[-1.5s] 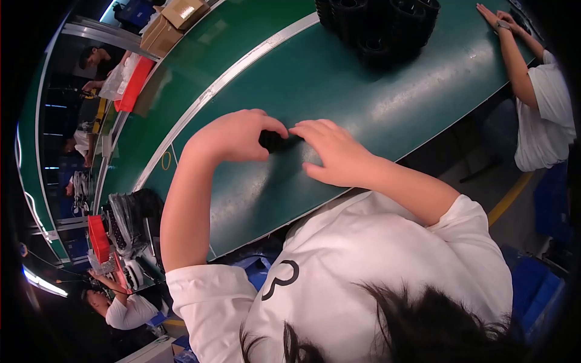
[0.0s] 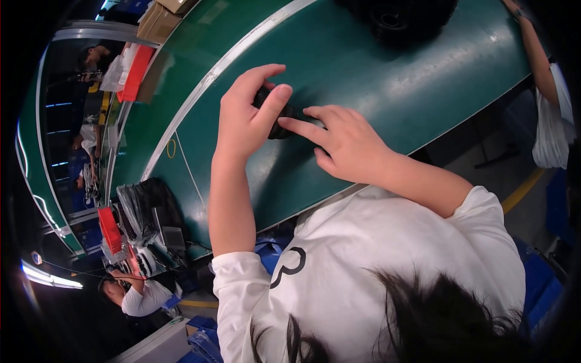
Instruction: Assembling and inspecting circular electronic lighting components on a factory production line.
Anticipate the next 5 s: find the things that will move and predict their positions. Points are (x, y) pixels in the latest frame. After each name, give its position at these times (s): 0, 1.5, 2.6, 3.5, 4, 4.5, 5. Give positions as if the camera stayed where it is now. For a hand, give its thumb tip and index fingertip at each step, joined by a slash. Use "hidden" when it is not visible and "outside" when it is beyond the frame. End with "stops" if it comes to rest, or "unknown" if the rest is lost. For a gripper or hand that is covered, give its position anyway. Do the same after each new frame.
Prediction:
stack of black plastic rings: (277, 116) (284, 129) (276, 114) (288, 112) (281, 113) stops
left hand: (293, 91)/(281, 73) (293, 118)/(272, 78) (248, 106)/(272, 93) (295, 128)/(269, 85) (294, 120)/(264, 87) (308, 141)/(260, 90) (298, 137)/(277, 106)
right hand: (322, 145)/(289, 121) (326, 149)/(307, 110) (298, 143)/(290, 91) (305, 142)/(304, 87) (305, 144)/(306, 92) (311, 139)/(308, 99) (319, 135)/(310, 100)

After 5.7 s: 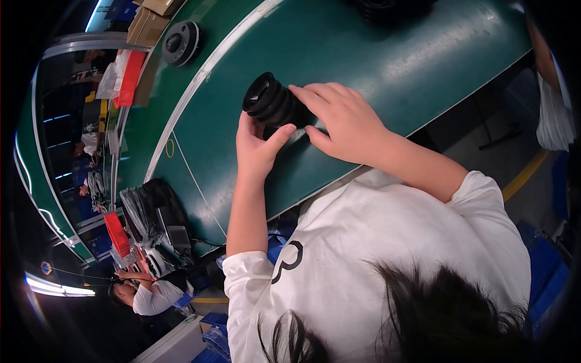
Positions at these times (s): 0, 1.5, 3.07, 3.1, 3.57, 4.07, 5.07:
stack of black plastic rings: (275, 103) (286, 97) (285, 44) (285, 43) (287, 41) (288, 41) (287, 50)
left hand: (295, 125)/(270, 97) (326, 112)/(298, 82) (308, 54)/(271, 24) (306, 53)/(270, 25) (303, 71)/(262, 30) (301, 60)/(268, 30) (311, 73)/(281, 49)
right hand: (314, 127)/(299, 90) (303, 110)/(258, 66) (386, 101)/(378, 70) (385, 101)/(377, 71) (383, 104)/(373, 77) stops

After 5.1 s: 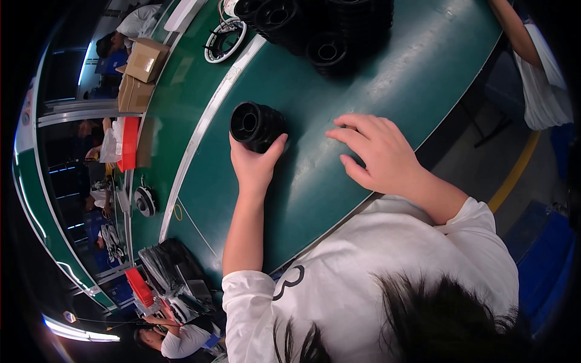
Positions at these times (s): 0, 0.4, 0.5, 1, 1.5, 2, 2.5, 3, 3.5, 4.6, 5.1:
stack of black plastic rings: (256, 126) (266, 98) (267, 85) (273, 47) (288, 36) (299, 29) (298, 28) (302, 26) (302, 26) (318, 36) hidden
round LED ring housing: (225, 41) (225, 41) (225, 41) (225, 41) (225, 41) (225, 41) (225, 41) (225, 41) (225, 41) (153, 145) (156, 146)
white round base with motor and wires: (232, 5) (232, 5) (232, 5) (232, 5) (232, 5) (232, 5) (232, 5) (232, 5) (232, 5) (232, 5) (160, 117)
left hand: (285, 137)/(254, 117) (297, 115)/(262, 91) (299, 105)/(263, 79) (309, 69)/(268, 48) (323, 61)/(272, 43) (332, 55)/(271, 38) (331, 55)/(268, 40) (328, 67)/(269, 57) (168, 151)/(171, 158) (164, 162)/(170, 161) (163, 166)/(170, 166)
right hand: (351, 156)/(338, 136) (351, 158)/(338, 138) (350, 159)/(336, 139) (346, 166)/(333, 145) (342, 168)/(331, 150) (342, 171)/(329, 154) (341, 170)/(328, 156) (343, 165)/(333, 149) (351, 159)/(338, 144) (367, 76)/(359, 53) (324, 118)/(293, 98)

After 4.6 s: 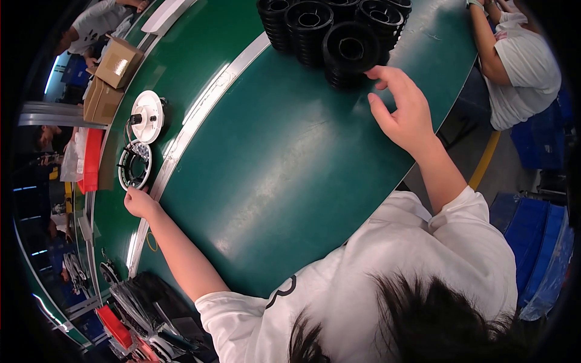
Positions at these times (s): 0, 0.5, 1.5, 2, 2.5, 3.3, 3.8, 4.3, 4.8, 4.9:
round LED ring housing: (135, 166) (138, 169) (108, 185) (69, 275) (118, 241) (139, 298) (153, 266) (164, 245) (177, 245) (179, 245)
white round base with motor and wires: (147, 117) (143, 125) (135, 163) (130, 179) (252, 233) (263, 294) (250, 274) (238, 252) (227, 231) (226, 227)
left hand: (130, 186)/(136, 185) (129, 191)/(136, 190) (92, 228)/(94, 219) (74, 258)/(73, 249) (69, 288)/(60, 259) (164, 314)/(150, 297) (176, 301)/(163, 292) (180, 306)/(168, 291) (203, 292)/(174, 299) (207, 299)/(175, 306)
right hand: (375, 99)/(372, 75) (323, 140)/(298, 117) (354, 73)/(334, 57) (364, 89)/(350, 65) (108, 236)/(135, 227) (183, 311)/(190, 291) (218, 312)/(221, 292) (232, 292)/(230, 286) (225, 289)/(217, 290) (223, 285)/(214, 289)

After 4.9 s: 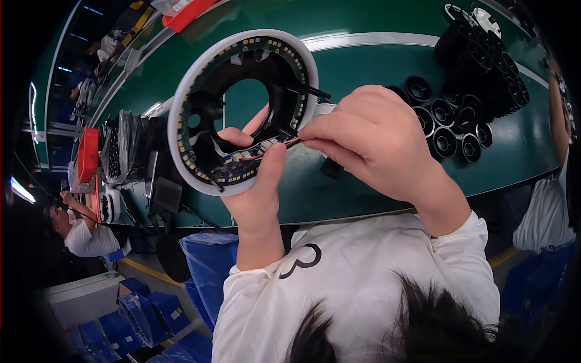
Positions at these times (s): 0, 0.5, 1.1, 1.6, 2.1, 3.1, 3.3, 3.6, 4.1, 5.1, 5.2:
round LED ring housing: (244, 111) (252, 99) (260, 99) (277, 96) (281, 102) (280, 103) (304, 109) (343, 115) (308, 117) (328, 115) (328, 114)
white round base with motor and wires: (325, 118) (335, 173) (340, 149) (350, 155) (352, 177) (374, 97) (405, 98) (445, 106) (362, 122) (379, 131) (381, 130)
black plastic ring insert: (396, 94) (396, 94) (396, 94) (391, 91) (282, 101) (281, 101) (305, 108) (344, 115) hidden hidden hidden
left hand: (280, 149)/(237, 130) (273, 144)/(245, 109) (268, 140)/(253, 110) (292, 140)/(264, 108) (305, 141)/(274, 111) (296, 148)/(268, 114) (318, 154)/(292, 126) (357, 155)/(335, 123) (362, 157)/(347, 126) (375, 169)/(336, 126) (376, 168)/(333, 125)
right hand: (319, 143)/(316, 136) (322, 138)/(319, 136) (384, 98)/(386, 90) (396, 104)/(395, 98) (328, 122)/(326, 124) (372, 132)/(342, 127) (399, 125)/(380, 107) (447, 152)/(442, 109) (388, 143)/(412, 154) (395, 140)/(421, 88) (396, 143)/(421, 90)

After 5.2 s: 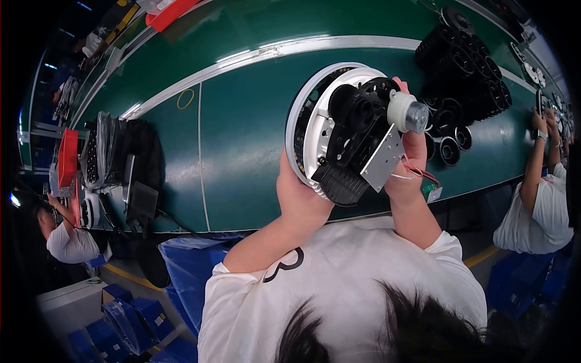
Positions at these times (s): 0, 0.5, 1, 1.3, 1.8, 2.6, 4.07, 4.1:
round LED ring housing: (304, 118) (309, 126) (308, 123) (308, 121) (311, 122) (316, 126) stops
white round base with motor and wires: (358, 134) (365, 135) (362, 136) (361, 134) (367, 136) (375, 141) (374, 136) (372, 137)
left hand: (353, 173)/(309, 129) (348, 200)/(326, 130) (347, 203)/(322, 132) (349, 200)/(320, 127) (354, 205)/(321, 131) (353, 208)/(331, 138) (363, 215)/(334, 139) (364, 215)/(334, 138)
right hand: (374, 148)/(401, 94) (392, 149)/(404, 91) (384, 147)/(397, 93) (386, 150)/(398, 93) (385, 150)/(401, 92) (393, 153)/(409, 94) (409, 154)/(403, 91) (407, 154)/(402, 93)

